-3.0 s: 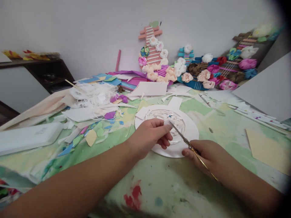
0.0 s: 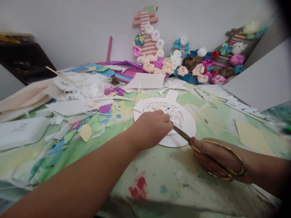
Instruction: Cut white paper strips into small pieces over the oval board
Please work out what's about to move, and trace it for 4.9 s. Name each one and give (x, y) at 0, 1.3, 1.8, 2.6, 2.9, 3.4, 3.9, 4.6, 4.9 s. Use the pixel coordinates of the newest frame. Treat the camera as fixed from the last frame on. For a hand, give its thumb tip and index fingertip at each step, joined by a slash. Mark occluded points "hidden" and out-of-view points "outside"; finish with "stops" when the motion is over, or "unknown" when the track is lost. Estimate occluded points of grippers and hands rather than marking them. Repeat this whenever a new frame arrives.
gold-handled scissors: (196, 145) (196, 120) (200, 110) (188, 129) (189, 129) (190, 132) (194, 138) (206, 149) (208, 152)
small white paper piece: hidden (159, 109) (173, 121) (167, 108) (166, 111) (166, 110) (165, 114) (174, 120) (176, 124)
left hand: (166, 128)/(165, 130) (162, 111)/(161, 105) (176, 125)/(176, 123) (169, 109)/(165, 110) (169, 111)/(164, 112) (170, 112)/(163, 113) (172, 118)/(165, 112) (179, 125)/(177, 116) (182, 128)/(181, 119)
right hand: (192, 138)/(213, 166) (189, 122)/(197, 137) (177, 121)/(184, 122) (179, 136)/(191, 141) (181, 135)/(193, 142) (182, 140)/(191, 145) (187, 144)/(193, 154) (198, 153)/(209, 168) (200, 157)/(211, 171)

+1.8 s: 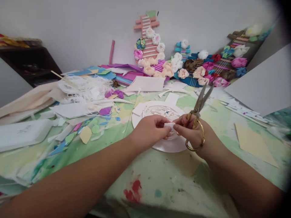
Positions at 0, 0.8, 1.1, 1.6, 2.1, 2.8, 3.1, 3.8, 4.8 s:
gold-handled scissors: (196, 115) (185, 134) (186, 134) (187, 136) (190, 143) (201, 155) (203, 158) (208, 166) (203, 125)
small white paper piece: (170, 125) (163, 113) (162, 115) (163, 115) (162, 119) (170, 125) (172, 129) (174, 133) (175, 135)
left hand: (173, 130)/(173, 128) (166, 114)/(162, 114) (165, 116)/(161, 116) (167, 117)/(160, 118) (168, 123)/(163, 116) (174, 130)/(174, 121) (177, 133)/(177, 124) (180, 139)/(181, 129) (179, 141)/(183, 131)
right hand: (173, 126)/(181, 127) (176, 141)/(188, 146) (178, 139)/(190, 147) (179, 144)/(188, 150) (183, 149)/(190, 159) (192, 158)/(204, 174) (195, 163)/(206, 177) (198, 175)/(209, 188) (180, 133)/(187, 139)

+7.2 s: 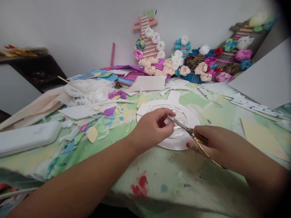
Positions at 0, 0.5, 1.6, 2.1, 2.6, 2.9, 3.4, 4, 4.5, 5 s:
gold-handled scissors: (192, 133) (199, 136) (198, 138) (201, 140) (208, 116) (205, 127) (193, 134) (192, 135) (196, 139) (198, 143)
small white paper piece: (167, 121) (170, 125) (170, 126) (171, 126) (164, 115) (164, 112) (170, 117) (168, 117) (171, 127) (171, 131)
left hand: (173, 124)/(175, 117) (174, 130)/(177, 124) (175, 132)/(179, 126) (174, 130)/(175, 128) (168, 118)/(169, 117) (168, 114)/(167, 115) (177, 118)/(172, 117) (174, 119)/(170, 105) (174, 135)/(179, 125) (174, 138)/(177, 130)
right hand: (186, 142)/(203, 147) (194, 146)/(212, 149) (192, 146)/(210, 152) (196, 144)/(212, 153) (196, 124)/(208, 136) (191, 130)/(201, 137) (185, 140)/(198, 146) (184, 141)/(198, 148) (190, 149)/(204, 154) (193, 155)/(207, 158)

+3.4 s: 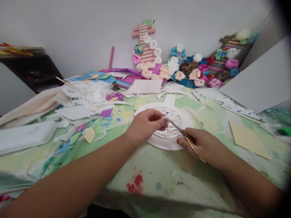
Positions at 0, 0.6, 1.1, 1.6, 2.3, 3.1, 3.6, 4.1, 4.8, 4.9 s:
gold-handled scissors: (186, 134) (185, 135) (189, 139) (190, 143) (188, 143) (193, 138) (193, 133) (188, 136) stops
small white paper piece: (164, 118) (163, 118) (165, 127) (166, 131) (164, 131) (160, 120) (162, 118) (169, 121) stops
left hand: (170, 119)/(166, 118) (168, 120)/(165, 107) (167, 134)/(172, 126) (167, 138)/(171, 130) (165, 138)/(168, 132) (163, 124)/(162, 127) (166, 121)/(165, 124) (173, 124)/(162, 137) (175, 122)/(176, 131) (174, 120)/(176, 129)
right hand: (178, 140)/(190, 145) (177, 141)/(190, 148) (182, 148)/(196, 153) (185, 154)/(198, 157) (182, 153)/(194, 157) (190, 145)/(200, 151) (188, 139)/(199, 144) (183, 144)/(194, 147) (181, 144)/(191, 149) (181, 144)/(192, 149)

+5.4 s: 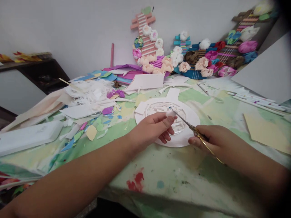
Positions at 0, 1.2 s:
gold-handled scissors: (196, 131) (198, 140)
small white paper piece: (170, 114) (170, 131)
left hand: (175, 116)/(176, 118) (175, 142)/(176, 131)
right hand: (188, 140)/(200, 146) (194, 152)/(204, 154)

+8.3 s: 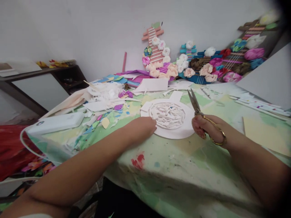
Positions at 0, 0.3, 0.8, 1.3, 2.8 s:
gold-handled scissors: hidden (203, 115) (203, 113) (205, 112) (190, 126)
left hand: (158, 127)/(152, 130) (158, 127)/(152, 130) (161, 101)/(158, 105) (161, 102)/(157, 105) (170, 117)/(165, 128)

